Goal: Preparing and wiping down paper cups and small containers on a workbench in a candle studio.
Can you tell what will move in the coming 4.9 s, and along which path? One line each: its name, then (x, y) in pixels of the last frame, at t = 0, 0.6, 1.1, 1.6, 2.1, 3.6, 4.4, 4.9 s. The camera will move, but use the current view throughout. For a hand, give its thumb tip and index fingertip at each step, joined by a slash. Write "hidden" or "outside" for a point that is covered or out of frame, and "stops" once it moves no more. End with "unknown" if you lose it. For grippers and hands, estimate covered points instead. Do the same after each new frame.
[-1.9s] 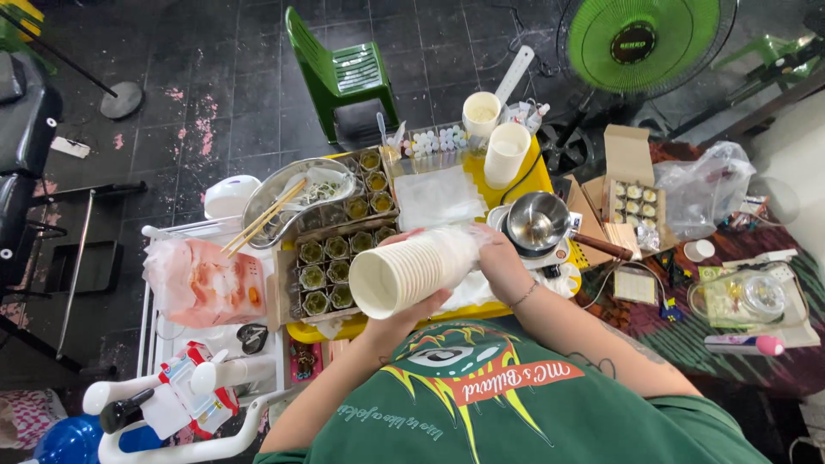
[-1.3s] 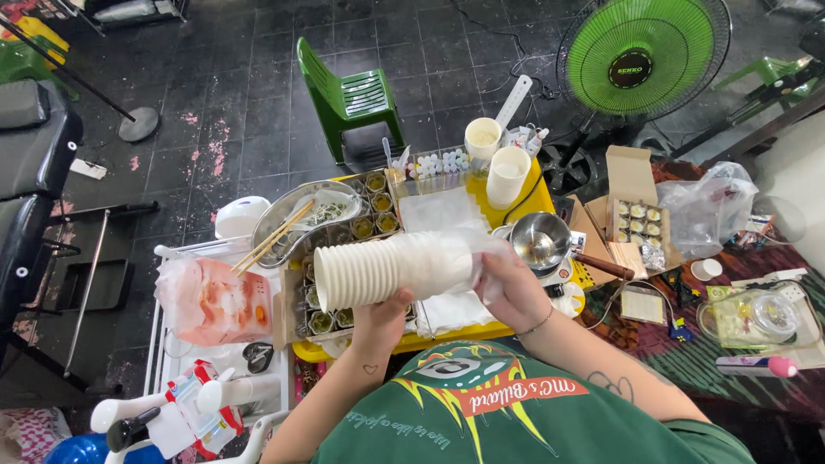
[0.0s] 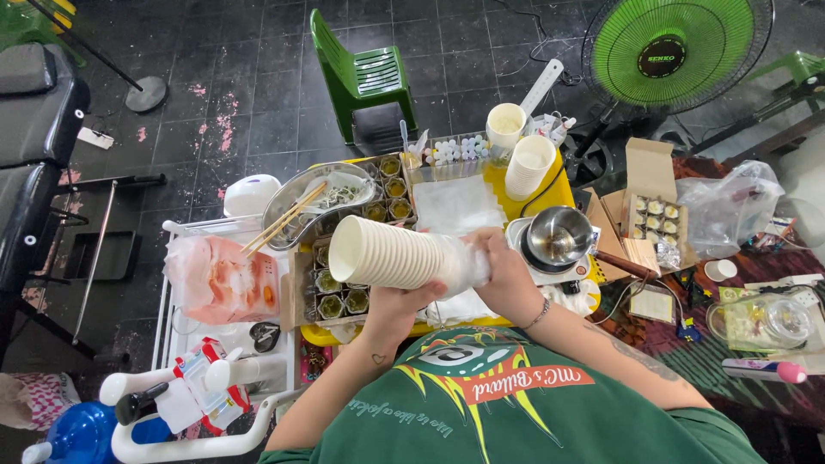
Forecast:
tall stack of white paper cups: (400, 258) (407, 257) (403, 263) (402, 279) (439, 282) (493, 170) (497, 172) (496, 156)
clear plastic cup sleeve: (464, 264) (470, 268) (469, 274) (480, 264) (507, 276) (723, 320) (719, 317) (597, 269)
left hand: (440, 289)/(405, 228) (451, 297)/(436, 246) (452, 308)/(435, 248) (452, 306)/(424, 249) (491, 314)/(469, 253) (514, 198)/(495, 168) (509, 200)/(481, 171) (512, 222)/(505, 198)
right hand: (464, 272)/(464, 241) (475, 267)/(474, 256) (460, 305)/(449, 255) (480, 274)/(468, 264) (514, 283)/(508, 264) (737, 337)/(760, 323) (736, 341)/(754, 313) (620, 287)/(636, 242)

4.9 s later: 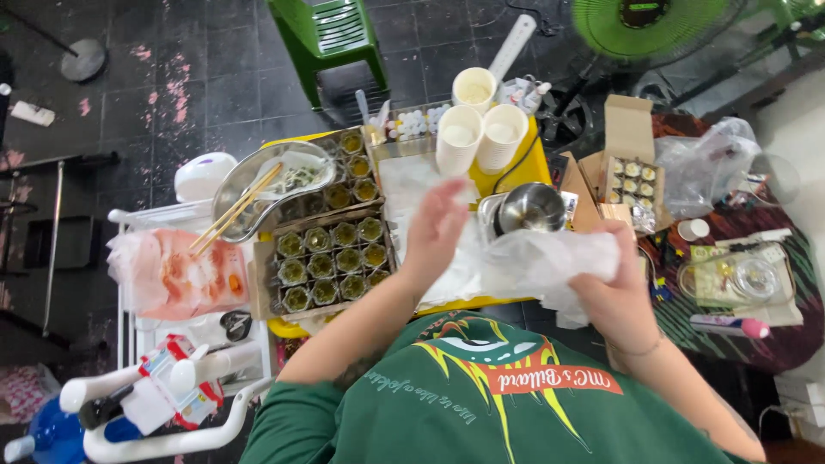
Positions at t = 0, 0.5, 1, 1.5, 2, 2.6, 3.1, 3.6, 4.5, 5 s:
clear plastic cup sleeve: (552, 264) (345, 296) (209, 286) hidden hidden hidden hidden hidden hidden hidden
white tissue sheet: hidden hidden hidden hidden hidden hidden hidden (177, 256) (137, 264) (77, 247)
left hand: (465, 215)/(458, 190) (349, 313)/(324, 288) (237, 293)/(206, 285) (225, 252)/(222, 248) (89, 286)/(80, 275) (210, 276)/(207, 275) (211, 272)/(201, 269) (163, 276)/(157, 274) (118, 273)/(108, 278) (40, 266)/(36, 277)
right hand: (574, 283)/(591, 236) (368, 285)/(362, 227) (361, 275)/(361, 228) (407, 281)/(423, 244) (396, 283)/(390, 273) (399, 288)/(393, 278) (419, 293)/(413, 281) (414, 294)/(408, 282) (420, 295)/(413, 287) (399, 295)/(392, 286)

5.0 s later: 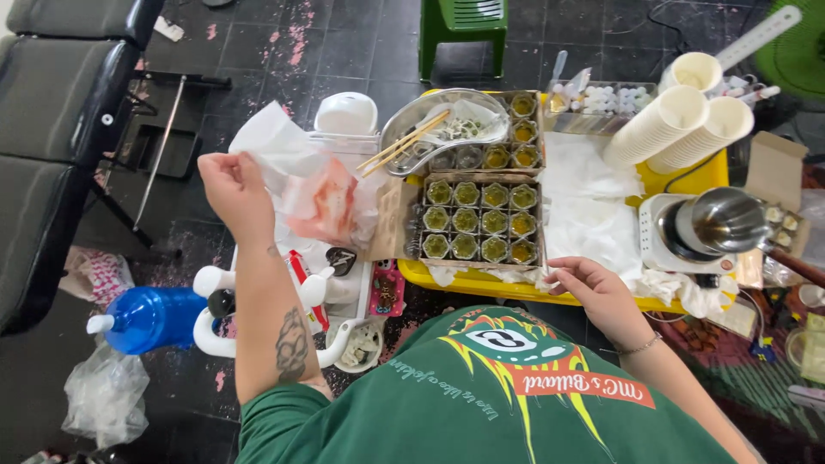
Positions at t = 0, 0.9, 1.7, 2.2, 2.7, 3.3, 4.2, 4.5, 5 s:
white tissue sheet: (277, 146) (697, 285) (664, 266) (646, 263) (650, 263) (653, 246) (631, 264) (615, 256) (511, 204)
left hand: (245, 154)/(239, 164) (579, 241)/(572, 243) (503, 286)/(497, 272) (437, 278)/(418, 270) (438, 270)/(411, 274) (429, 272)/(422, 273) (600, 263)/(598, 244) (590, 255)/(588, 236) (501, 200)/(493, 178)
right hand: (563, 276)/(549, 266) (712, 281)/(710, 269) (679, 256)/(673, 248) (658, 252)/(652, 243) (664, 251)/(658, 243) (675, 234)/(671, 221) (682, 261)/(670, 213) (661, 269)/(642, 250) (685, 249)/(672, 235)

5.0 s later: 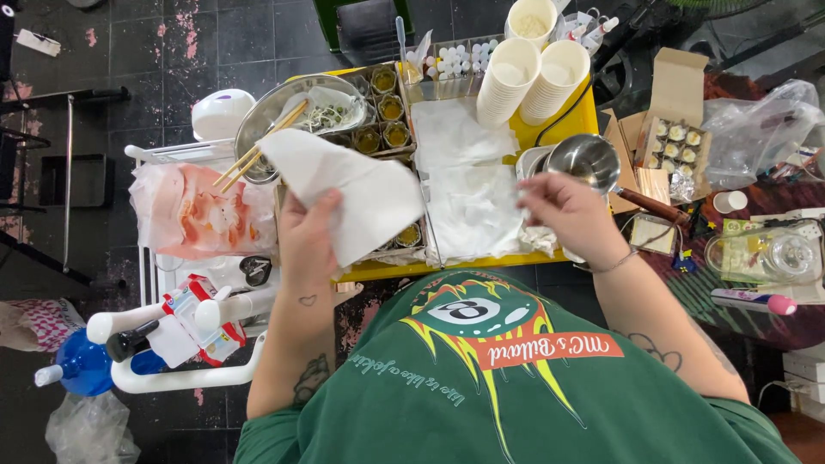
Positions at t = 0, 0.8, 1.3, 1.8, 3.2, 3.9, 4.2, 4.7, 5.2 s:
white tissue sheet: (348, 193) (322, 230) (310, 251) (318, 240) (355, 219) (352, 229) (356, 229) (365, 230) (349, 241)
left hand: (333, 193)/(323, 172) (316, 227)/(314, 211) (301, 246)/(297, 230) (318, 236)/(313, 219) (351, 215)/(352, 196) (352, 227)/(353, 210) (354, 227)/(355, 209) (365, 227)/(366, 207) (351, 245)/(352, 228)
right hand: (529, 201)/(519, 189) (492, 232)/(468, 221) (496, 194)/(491, 187) (487, 196)/(473, 181) (514, 247)/(511, 233) (527, 252)/(528, 248) (526, 244)/(534, 241) (532, 238)/(535, 238) (515, 245)/(516, 241)

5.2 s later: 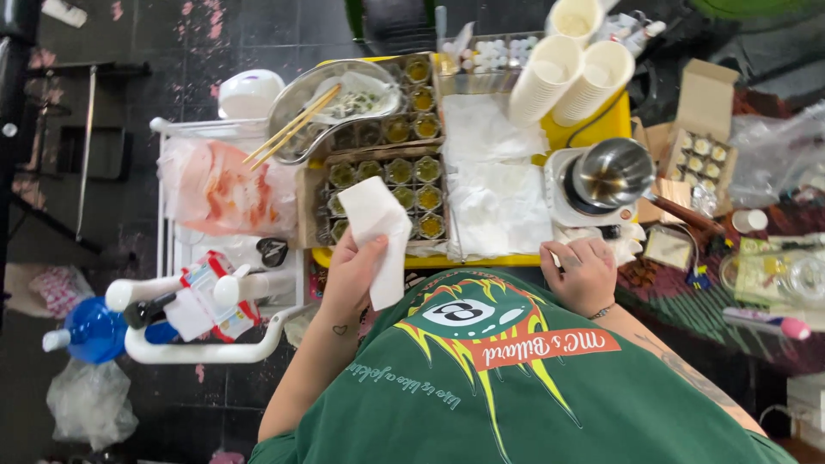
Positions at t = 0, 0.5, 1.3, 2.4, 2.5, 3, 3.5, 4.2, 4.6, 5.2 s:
white tissue sheet: (379, 235) (391, 259) (454, 196) (609, 270) (612, 271) (594, 264) (594, 265) (596, 262) (595, 263) (613, 270)
bottle with round white cap: (253, 286) (253, 286) (239, 283) (539, 225) (543, 228) (532, 234) (524, 225) (525, 240) (522, 231) (549, 225)
left hand: (381, 238)/(382, 221) (379, 279)/(388, 262) (233, 289)/(202, 269) (601, 227)/(598, 170) (607, 226)/(602, 175) (602, 255)/(588, 182) (598, 243)/(567, 168) (605, 251)/(585, 185) (603, 247)/(578, 172) (566, 228)/(547, 162)
right hand: (544, 251)/(546, 247) (397, 272)/(369, 226) (470, 193)/(470, 170) (637, 283)/(637, 258) (638, 285)/(637, 261) (616, 277)/(607, 262) (618, 270)/(608, 255) (613, 268)/(606, 255) (612, 267)/(602, 252) (626, 278)/(625, 254)

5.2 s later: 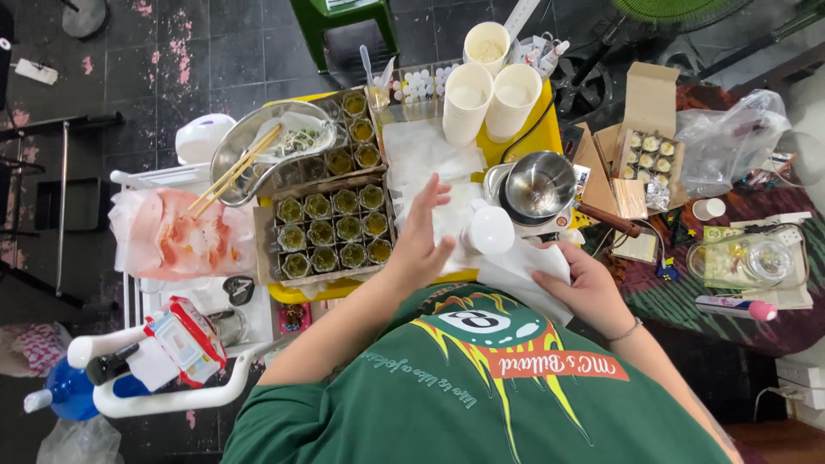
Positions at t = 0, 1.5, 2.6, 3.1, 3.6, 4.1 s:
white tissue sheet: (526, 272) (547, 271) (549, 276) hidden hidden hidden
bottle with round white cap: (486, 233) (486, 233) (486, 233) (503, 222) (492, 229) (491, 224)
single white paper cup: hidden (489, 79) (500, 65) (483, 142) (482, 157) (478, 157)
left hand: (460, 238)/(433, 176) (503, 106)/(482, 53) (519, 93)/(498, 15) (485, 170)/(485, 137) (486, 186)/(491, 170) (484, 184)/(490, 166)
right hand: (537, 279)/(536, 255) (545, 279)/(544, 261) (550, 287)/(550, 265) (486, 255)/(514, 179) (461, 248)/(476, 202) (458, 245)/(477, 201)

